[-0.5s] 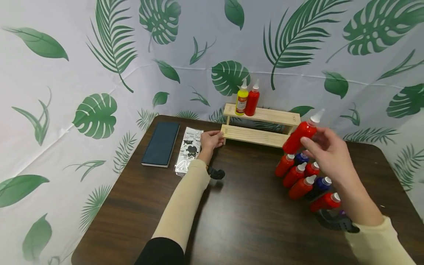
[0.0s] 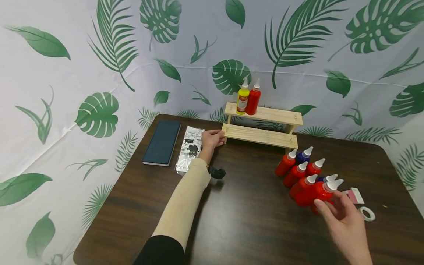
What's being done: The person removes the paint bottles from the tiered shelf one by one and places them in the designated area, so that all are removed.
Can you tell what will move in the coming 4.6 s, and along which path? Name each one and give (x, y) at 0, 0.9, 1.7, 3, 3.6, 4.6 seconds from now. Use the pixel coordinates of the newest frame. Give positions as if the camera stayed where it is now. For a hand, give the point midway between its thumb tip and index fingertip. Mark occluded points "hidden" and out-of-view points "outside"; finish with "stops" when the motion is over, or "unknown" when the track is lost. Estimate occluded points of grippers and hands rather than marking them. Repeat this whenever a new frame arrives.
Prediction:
red paint bottle: (317, 193) (311, 202) (312, 201) (307, 203) stops
red paint bottle: (253, 100) (253, 100) (253, 100) (253, 100) (254, 102) (273, 161)
right hand: (321, 194) (316, 203) (321, 202) (261, 96) (260, 95) (278, 157)

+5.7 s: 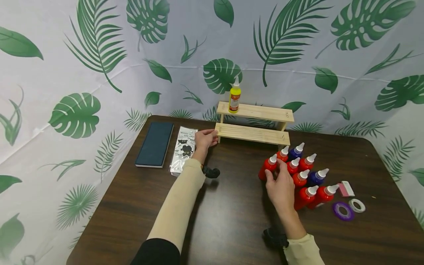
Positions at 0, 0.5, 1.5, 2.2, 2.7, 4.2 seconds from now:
yellow paint bottle: (235, 97) (235, 97) (235, 97) (235, 101) (251, 118) (275, 180)
right hand: (273, 165) (278, 157) (242, 94) (237, 96) (256, 112) (280, 178)

